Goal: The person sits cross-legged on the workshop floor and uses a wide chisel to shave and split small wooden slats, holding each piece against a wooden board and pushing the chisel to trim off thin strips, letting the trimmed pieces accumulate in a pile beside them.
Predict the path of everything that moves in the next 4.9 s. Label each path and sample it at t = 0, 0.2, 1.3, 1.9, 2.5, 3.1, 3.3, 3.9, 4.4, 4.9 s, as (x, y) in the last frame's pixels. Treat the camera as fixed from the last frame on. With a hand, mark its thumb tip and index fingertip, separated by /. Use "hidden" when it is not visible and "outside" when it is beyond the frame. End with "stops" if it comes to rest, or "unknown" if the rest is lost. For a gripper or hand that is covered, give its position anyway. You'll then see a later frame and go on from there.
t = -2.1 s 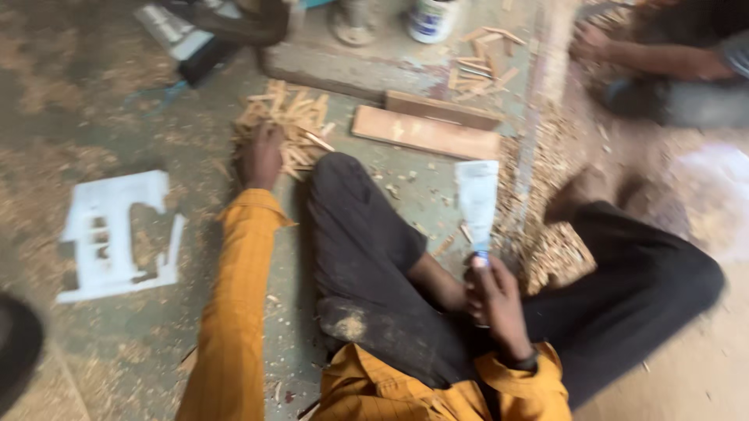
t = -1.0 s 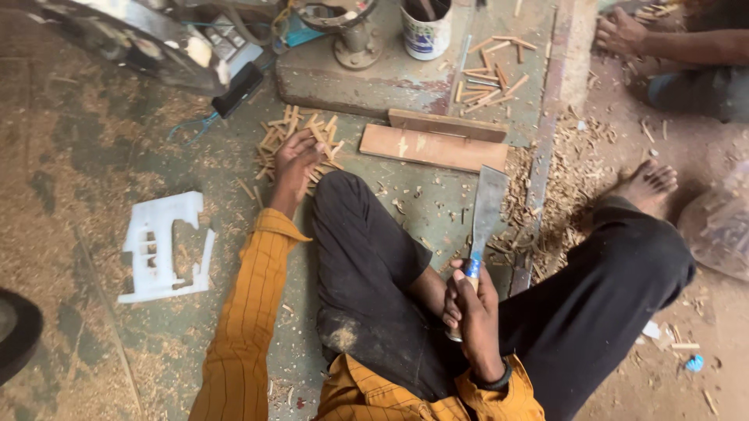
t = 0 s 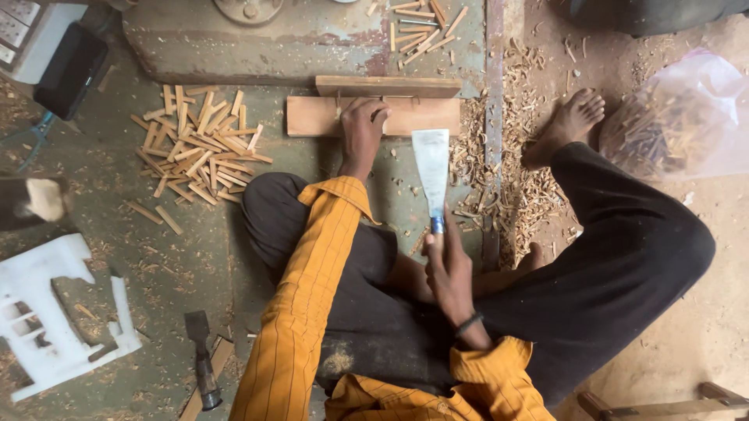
wide chisel with blue-banded wooden handle: (435, 201) (410, 202) (394, 137) (394, 108) (417, 174) (422, 192) (412, 184) (394, 144) (392, 111) (451, 197)
left hand: (386, 110)/(384, 104) (373, 112)/(374, 106) (433, 163)/(408, 182) (432, 138)/(409, 150) (380, 140)/(376, 122) (378, 145)/(376, 120) (407, 170)/(416, 161) (428, 175)/(419, 187) (422, 141)/(409, 156) (376, 142)/(378, 123)
right hand: (431, 241)/(448, 211) (408, 232)/(426, 198) (393, 204)/(400, 187) (388, 176)/(393, 162) (415, 212)/(425, 182) (419, 227)/(435, 193) (410, 227)/(417, 201) (397, 214)/(396, 202) (389, 182)/(393, 170) (449, 235)/(442, 218)

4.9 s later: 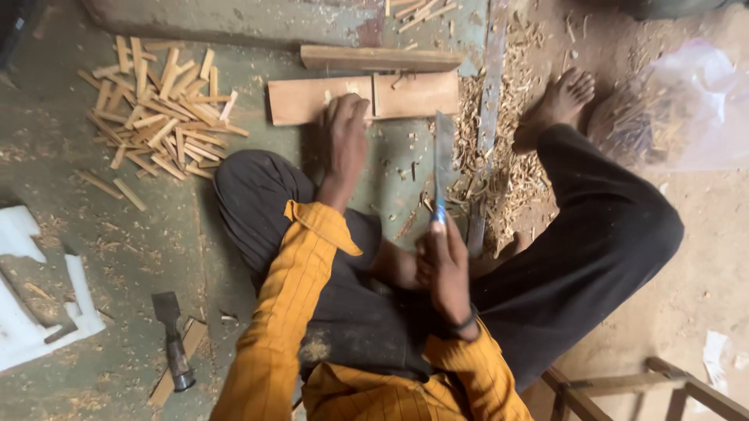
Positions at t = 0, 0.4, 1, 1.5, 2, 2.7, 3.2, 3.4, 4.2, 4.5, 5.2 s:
wide chisel with blue-banded wooden handle: (441, 187) (482, 207) (489, 209) (448, 204) (382, 135) (385, 128) (384, 91) (410, 152) (574, 212) (607, 218) (582, 217)
small wooden slat: (373, 95) (371, 91) (390, 93) (374, 96) (369, 88) (369, 88) (369, 88) (369, 88) (396, 130) (412, 133) hidden
left hand: (364, 121)/(367, 101) (381, 116)/(377, 98) (404, 114)/(399, 100) (385, 118)/(373, 95) (418, 178)/(418, 175) (420, 172)/(396, 185) (424, 127)/(412, 134) (381, 111)/(380, 108) (383, 140)/(387, 139) (403, 147)/(405, 137) (322, 53)/(308, 30)
right hand: (437, 228)/(430, 209) (475, 254)/(471, 226) (482, 257)/(477, 228) (439, 249)/(465, 210) (387, 215)/(391, 199) (381, 199)/(382, 189) (380, 173)/(382, 160) (407, 193)/(411, 165) (545, 273)/(544, 246) (572, 265)/(568, 242) (560, 267)/(550, 235)

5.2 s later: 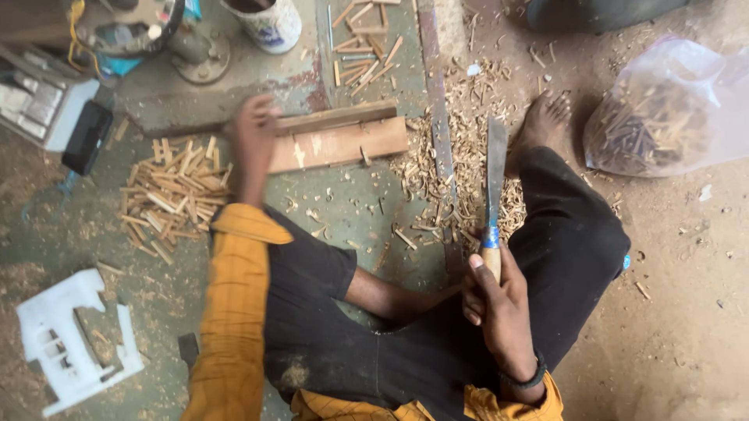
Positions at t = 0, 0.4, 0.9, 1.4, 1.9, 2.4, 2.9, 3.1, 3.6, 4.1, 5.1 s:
wide chisel with blue-banded wooden handle: (493, 210) (471, 204) (463, 207) (471, 210) (461, 213) (457, 203) (354, 208) (343, 199) (339, 195) (340, 195) (336, 175)
small wooden slat: hidden hidden hidden (183, 207) (325, 140) (331, 137) stops
left hand: (277, 114)/(266, 100) (191, 192)/(185, 181) (195, 201)/(179, 195) (168, 195)/(163, 191) (315, 146)/(308, 142) (331, 149)/(326, 139) (340, 184)/(356, 195) (343, 196)/(364, 204) (339, 197)/(359, 208) (346, 204)/(365, 215) (319, 165)/(334, 173)
right hand: (474, 262)/(470, 233) (455, 255)/(451, 231) (452, 253)/(446, 236) (456, 258)/(451, 234) (450, 255)/(444, 233) (445, 250)/(444, 245) (350, 244)/(369, 215) (338, 237)/(350, 205) (336, 235)/(346, 203) (335, 235)/(342, 201) (334, 209)/(346, 186)

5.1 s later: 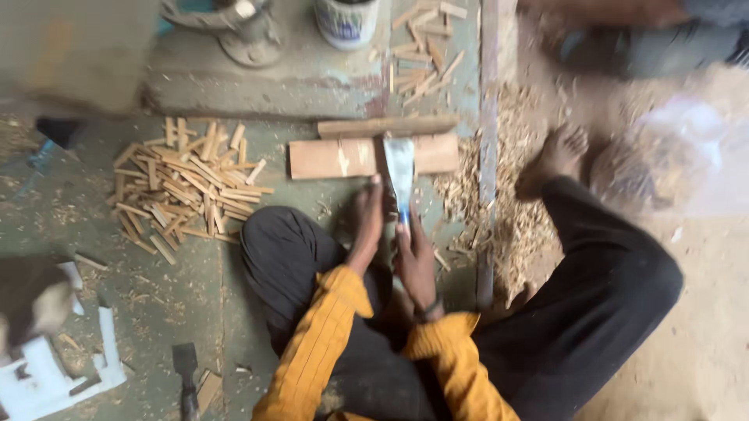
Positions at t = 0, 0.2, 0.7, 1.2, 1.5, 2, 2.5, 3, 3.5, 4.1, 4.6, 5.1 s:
wide chisel with blue-banded wooden handle: (403, 193) (435, 226) (456, 237) (478, 250) (492, 257) (485, 258) (489, 258) (490, 254) (466, 244) (468, 244) (451, 245) (409, 227)
small wooden slat: (380, 153) (380, 153) (380, 153) (380, 153) (379, 150) (376, 145) (391, 169) (385, 169) (379, 160) (376, 148) (381, 147) (379, 153)
left hand: (380, 178)/(388, 186) (378, 229)/(395, 203) unknown
right hand: (399, 229)/(409, 205) (437, 264)/(428, 249) (487, 303)/(479, 288) (485, 316)/(479, 305) (477, 296)/(473, 292) (471, 294)/(467, 292) (473, 289)/(471, 291) (479, 298)/(476, 285) (455, 289)/(457, 273) (454, 288)/(455, 266) (443, 289)/(450, 268) (408, 263)/(427, 228)

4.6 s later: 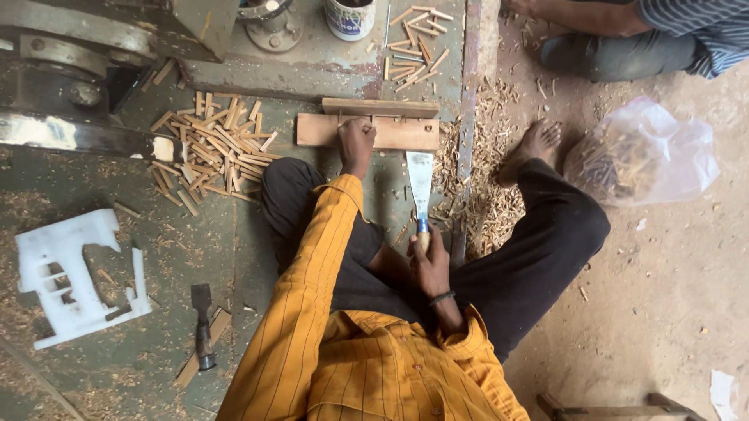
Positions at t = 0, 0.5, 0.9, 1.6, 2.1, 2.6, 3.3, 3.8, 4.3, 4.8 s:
wide chisel with blue-banded wooden handle: (421, 203) (388, 187) (385, 179) (384, 175) (384, 164) (380, 148) (450, 195) (441, 199) (438, 201) (425, 212)
small wooden slat: (371, 125) (369, 130) (369, 130) (369, 130) (369, 130) (369, 130) (367, 132) (367, 156) (367, 158) (365, 140)
left hand: (379, 121)/(375, 119) (390, 174)/(400, 185) (385, 179)/(398, 187) (387, 173)/(395, 188) (387, 160)/(394, 176) (390, 142)/(389, 153) (372, 136)/(373, 136) (369, 143)/(373, 145) (374, 153)/(369, 145) (373, 146)/(364, 130)
right hand: (413, 237)/(421, 223) (386, 215)/(403, 190) (383, 209)/(397, 185) (383, 207)/(396, 181) (379, 193)/(394, 164) (370, 174)/(391, 145) (443, 231)/(442, 214) (437, 226)/(432, 218) (434, 226)/(427, 223) (420, 243)/(419, 229)

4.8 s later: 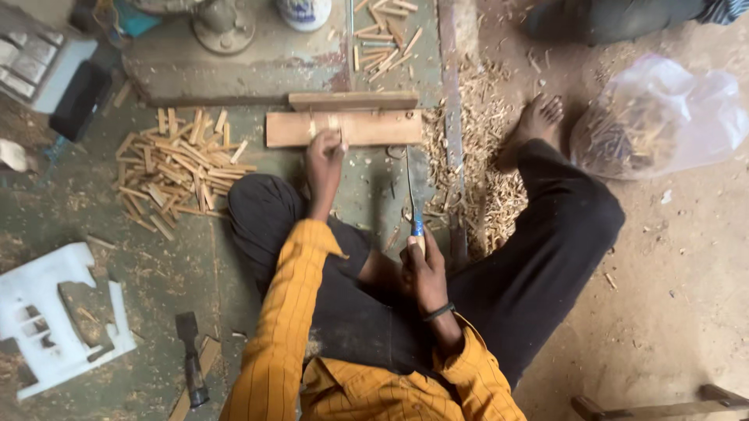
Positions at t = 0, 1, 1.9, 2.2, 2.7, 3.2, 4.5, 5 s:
wide chisel with blue-banded wooden handle: (414, 205) (401, 211) (388, 196) (385, 195) (371, 174) (365, 161) (389, 188) (382, 186)
small wooden slat: (338, 132) (347, 126) stops
left hand: (347, 137)/(334, 121) (351, 142)/(341, 122) (346, 140)/(343, 136) (348, 140)/(346, 139) (348, 141)/(346, 138) (348, 138)/(341, 137) (351, 131)/(347, 130) (350, 153)/(332, 132)
right hand: (411, 241)/(410, 225) (396, 245)/(407, 224) (384, 226)/(402, 198) (381, 226)/(399, 197) (368, 206)/(382, 177) (361, 194)/(372, 165) (386, 221)/(398, 195) (380, 215)/(394, 189)

